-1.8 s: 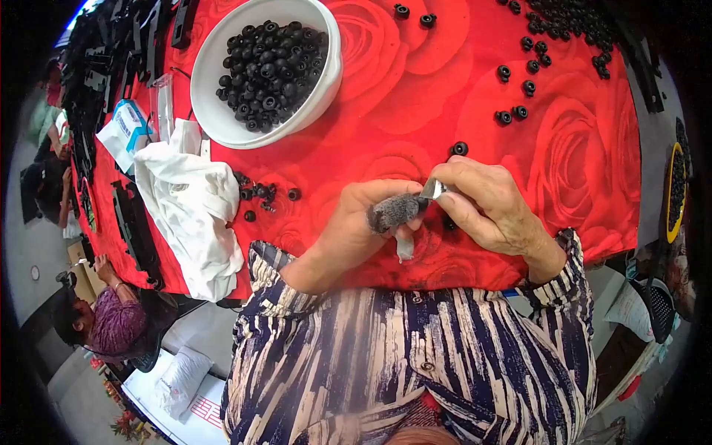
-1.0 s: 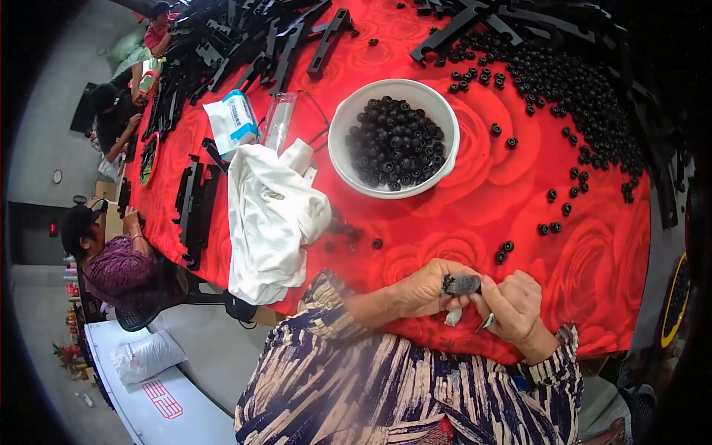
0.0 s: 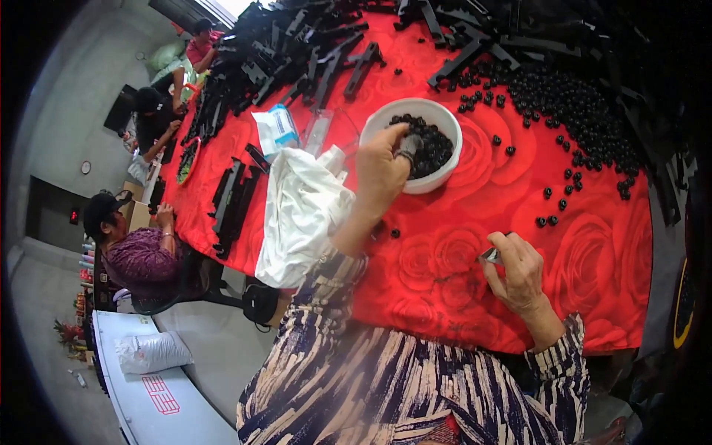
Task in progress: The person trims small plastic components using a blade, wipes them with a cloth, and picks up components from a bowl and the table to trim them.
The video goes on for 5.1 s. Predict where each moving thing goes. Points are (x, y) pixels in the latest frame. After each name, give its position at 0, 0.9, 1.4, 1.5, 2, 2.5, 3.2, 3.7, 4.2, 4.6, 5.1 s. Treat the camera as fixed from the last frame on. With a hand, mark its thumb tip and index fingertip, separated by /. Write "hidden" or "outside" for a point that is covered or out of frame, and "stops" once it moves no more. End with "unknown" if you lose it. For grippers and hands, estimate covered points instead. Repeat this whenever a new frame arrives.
trimming blade with white wrapped handle: (491, 256) (519, 224) (516, 231) (509, 228) (527, 241) stops
left hand: (405, 147)/(407, 124) (390, 219)/(382, 199) (322, 232)/(312, 217) (319, 225)/(311, 211) (308, 222)/(304, 197) (308, 227)/(302, 203) (308, 230)/(302, 213) (310, 238)/(303, 219) (313, 239)/(303, 222) (315, 243)/(307, 223) (320, 240)/(308, 226)
right hand: (486, 258)/(493, 239) (515, 229)/(524, 212) (512, 233)/(515, 220) (501, 250)/(501, 237) (339, 249)/(336, 243) (320, 244)/(315, 224) (313, 243)/(312, 232) (316, 240)/(313, 229) (313, 242)/(313, 234) (313, 240)/(310, 225) (308, 242)/(302, 221)

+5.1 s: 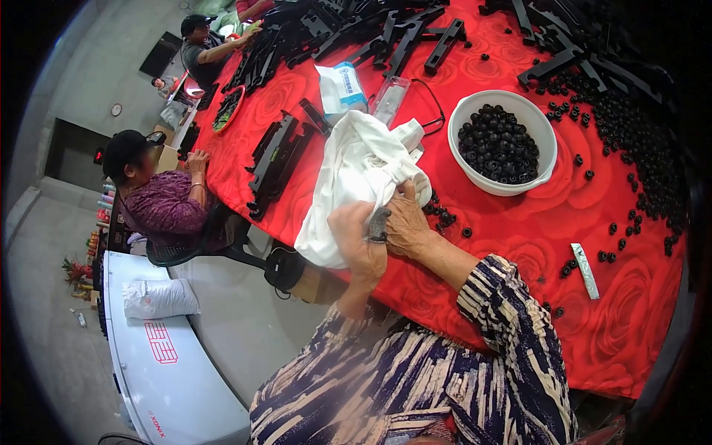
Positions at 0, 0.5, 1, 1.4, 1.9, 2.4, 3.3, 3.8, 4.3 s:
right hand: (363, 219)/(360, 196) (366, 228)/(360, 201) (366, 223)/(360, 195) (364, 217)/(361, 183) (366, 223)/(360, 189) (361, 221)/(352, 191) (362, 208)/(357, 181) (362, 211)/(359, 185) (359, 218)/(358, 198)

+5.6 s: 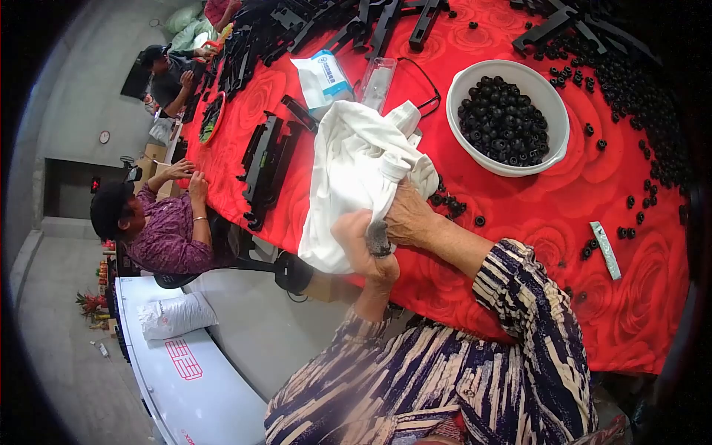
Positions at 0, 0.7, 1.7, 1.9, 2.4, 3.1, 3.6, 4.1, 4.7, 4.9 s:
white cloth: (360, 179) (363, 178) (372, 178) stops
right hand: (359, 214)/(349, 186) (362, 225)/(345, 189) (361, 223)/(354, 196) (360, 223)/(352, 194) (362, 221)/(351, 192) (360, 228)/(346, 190) (363, 218)/(354, 186) (359, 217)/(351, 184) (363, 217)/(357, 190) (359, 211)/(357, 187)

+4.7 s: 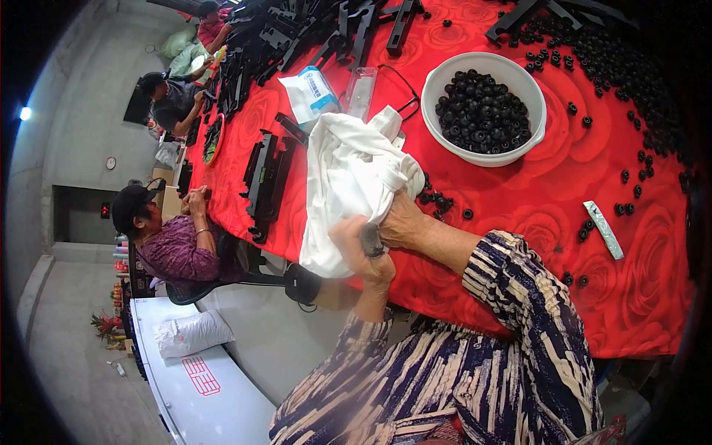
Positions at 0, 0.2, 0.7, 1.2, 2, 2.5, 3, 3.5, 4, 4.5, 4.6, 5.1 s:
trimming blade with white wrapped handle: (604, 229) (604, 229) (604, 229) (604, 229) (598, 217) (594, 210) (602, 203) (641, 183) (634, 202) (623, 197) (612, 203) (602, 231)
small black plastic bead: (583, 234) (583, 234) (583, 234) (583, 234) (583, 234) (583, 234) (583, 234) (583, 234) (581, 223) (578, 213) (578, 212) (573, 233)
left hand: (371, 231)/(365, 219) (373, 236)/(360, 218) (362, 231)/(358, 215) (381, 217)/(378, 206) (389, 216)/(385, 208) (381, 221)/(395, 202) (381, 224)/(393, 199) (548, 245)/(550, 219) (558, 237)/(558, 220) (554, 218)/(561, 208) (555, 206)/(563, 205) (550, 218)/(563, 220)
right hand: (356, 222)/(348, 196) (352, 217)/(347, 193) (362, 211)/(355, 186) (387, 215)/(373, 187) (572, 213)/(579, 206) (594, 215)/(603, 205) (600, 201)/(602, 201) (619, 160)/(603, 152) (607, 180)/(592, 180) (594, 193)/(584, 194) (582, 204)/(575, 193) (566, 235)/(569, 215)

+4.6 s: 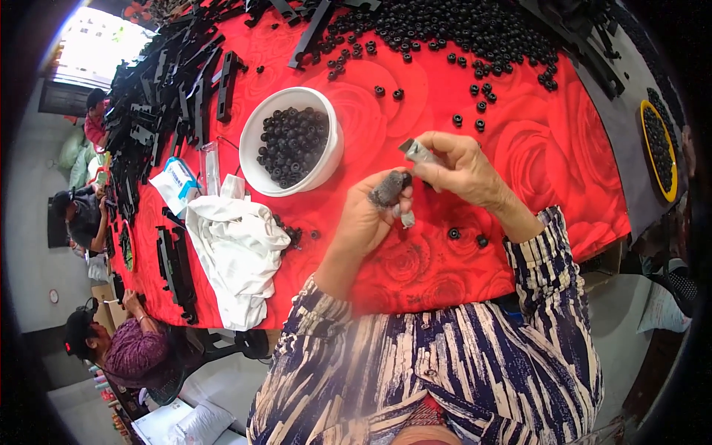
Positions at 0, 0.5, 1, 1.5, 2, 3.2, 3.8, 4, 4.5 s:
trimming blade with white wrapped handle: (422, 155) (413, 189) (408, 223) (398, 240) (407, 206) (400, 204) (400, 206) (401, 207) (420, 201)
small black plastic bead: (406, 178) (398, 202) (398, 229) (395, 222) (381, 212) (390, 216) (391, 219) (392, 220) (380, 207)
left hand: (396, 180)/(407, 173) (390, 195)/(407, 188) (392, 225)/(407, 218) (388, 223)/(406, 215) (378, 221)/(391, 205) (378, 223)/(392, 206) (381, 226)/(396, 212) (381, 227)/(397, 214) (374, 205)/(387, 208)
right hand: (417, 165)/(409, 159) (412, 201)/(401, 184) (412, 229)/(407, 216) (415, 238)/(404, 213) (416, 219)/(410, 203) (411, 212)/(410, 208) (411, 216)/(411, 211) (413, 216)/(413, 211) (417, 226)/(409, 205)

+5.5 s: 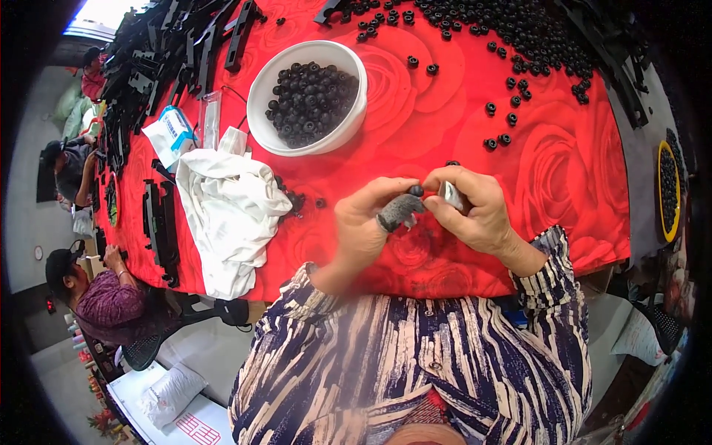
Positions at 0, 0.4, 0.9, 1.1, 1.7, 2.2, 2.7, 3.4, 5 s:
trimming blade with white wrapped handle: (452, 196) (451, 196) (439, 243) (445, 244) (436, 235) (440, 181) (431, 187) (433, 194) (430, 186)
small black plastic bead: (416, 191) (423, 196) (423, 234) (428, 236) (420, 205) (408, 197) (415, 200) (416, 204) (413, 199)
left hand: (407, 206)/(408, 181) (414, 211)/(413, 184) (412, 217)/(424, 222) (415, 223)/(428, 232) (407, 220)/(418, 194) (390, 202)/(409, 186) (395, 205)/(413, 186) (398, 207)/(416, 192) (397, 202)/(409, 184)
right hand: (427, 202)/(430, 186) (427, 207)/(428, 186) (434, 243)/(429, 226) (437, 248)/(432, 230) (438, 224)/(423, 194) (438, 195)/(432, 179) (434, 198)/(430, 187) (434, 203)/(432, 194) (434, 192)/(428, 179)

